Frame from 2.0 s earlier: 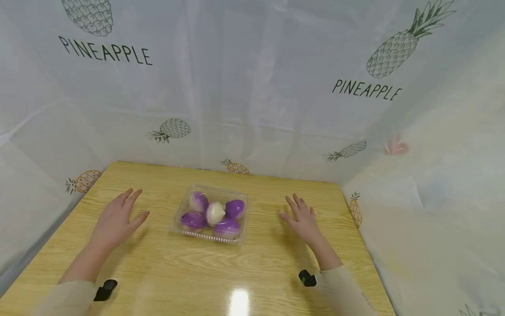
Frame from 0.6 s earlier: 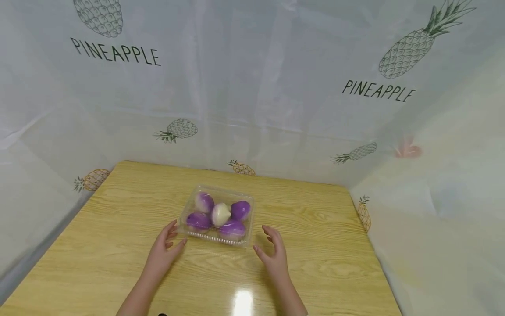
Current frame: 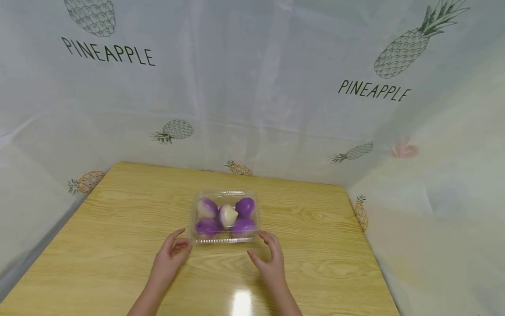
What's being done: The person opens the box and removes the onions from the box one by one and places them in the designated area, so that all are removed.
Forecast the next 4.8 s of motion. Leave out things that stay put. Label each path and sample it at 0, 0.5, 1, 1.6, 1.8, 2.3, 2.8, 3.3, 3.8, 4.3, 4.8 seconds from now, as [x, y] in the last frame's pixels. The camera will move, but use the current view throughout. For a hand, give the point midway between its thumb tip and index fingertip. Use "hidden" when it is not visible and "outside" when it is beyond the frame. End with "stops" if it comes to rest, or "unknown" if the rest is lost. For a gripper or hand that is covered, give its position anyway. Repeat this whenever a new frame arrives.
clear plastic clamshell box: [226, 219] [234, 218] [239, 219] stops
large purple onion: [243, 228] [253, 222] [260, 219] [263, 217] [263, 217] [263, 216] [264, 219] [261, 221] stops
mostly white onion: [228, 216] [235, 215] [240, 216] [242, 215] [242, 215] [242, 215] [244, 216] [241, 218] stops
left hand: [187, 241] [207, 252] [223, 261] [231, 262] [229, 263] [228, 266] [225, 259] [221, 260] [218, 257] stops
right hand: [253, 246] [240, 253] [232, 261] [232, 262] [231, 262] [230, 262] [226, 263] [223, 264] [222, 263] stops

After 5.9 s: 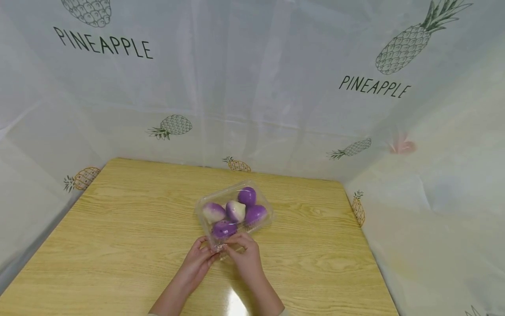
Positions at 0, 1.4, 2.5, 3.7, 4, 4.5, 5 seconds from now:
clear plastic clamshell box: [234, 214] [234, 212] [216, 213] [210, 212] stops
large purple onion: [256, 215] [253, 215] [229, 229] [219, 230] stops
mostly white onion: [235, 212] [235, 209] [219, 211] [213, 211] stops
left hand: [213, 247] [215, 249] [219, 252] [223, 258] stops
right hand: [223, 248] [270, 224] [244, 249] [227, 257] [225, 258] stops

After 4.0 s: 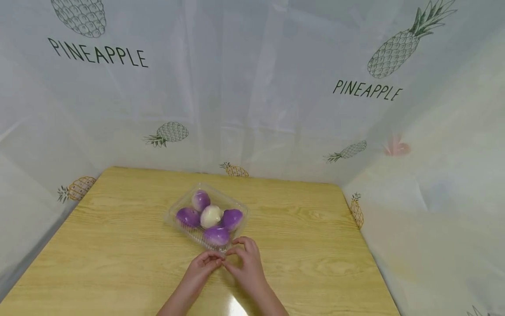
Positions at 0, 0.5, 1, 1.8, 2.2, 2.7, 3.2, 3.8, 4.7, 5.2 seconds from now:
left hand: [221, 264] [221, 264] [220, 264] [220, 265] [220, 265] [219, 264] [220, 264] [219, 264] [217, 260] [204, 255]

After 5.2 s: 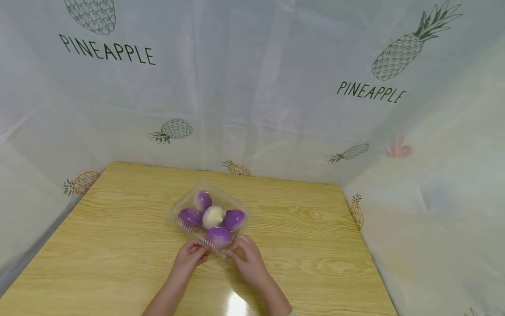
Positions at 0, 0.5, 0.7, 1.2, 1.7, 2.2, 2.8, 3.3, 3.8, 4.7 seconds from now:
left hand: [206, 251] [190, 246] [183, 243] [171, 242] [170, 245] [169, 247] [166, 248] [167, 247] [168, 250] [169, 251]
right hand: [228, 258] [238, 253] [241, 251] [248, 239] [250, 221] [255, 195] [251, 180] [248, 178] [243, 192] [230, 228]

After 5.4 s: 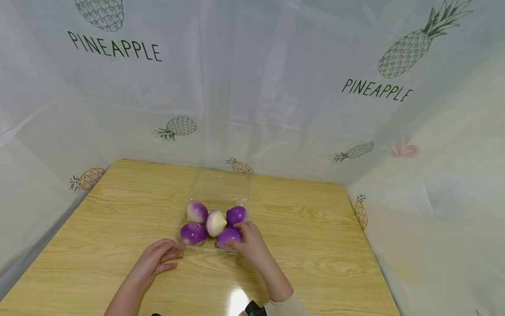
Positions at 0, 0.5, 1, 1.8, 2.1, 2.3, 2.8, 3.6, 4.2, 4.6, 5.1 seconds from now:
clear plastic clamshell box: [214, 226] [214, 226] [214, 226] [214, 225] [213, 224] [210, 223] [202, 225] [195, 225] stops
large purple onion: [229, 238] [230, 237] [230, 237] [232, 235] [238, 230] [246, 226] [254, 221] [251, 207] [247, 205] [245, 206] [244, 208]
mostly white onion: [216, 224] [216, 224] [216, 224] [216, 224] [215, 223] [213, 223] [203, 223] [197, 223] stops
left hand: [174, 249] [176, 247] [176, 247] [175, 247] [174, 246] [171, 248] [159, 247] [150, 248] stops
right hand: [230, 239] [231, 240] [230, 241] [232, 238] [238, 233] [246, 230] [255, 224] [250, 208] [247, 206] stops

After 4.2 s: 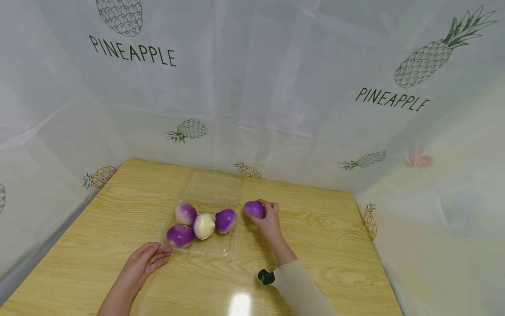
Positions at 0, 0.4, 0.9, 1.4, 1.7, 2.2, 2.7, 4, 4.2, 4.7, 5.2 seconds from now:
right hand: [254, 210] [251, 210] [251, 213] [250, 219] [250, 219] [246, 218] [227, 222] [203, 228] stops

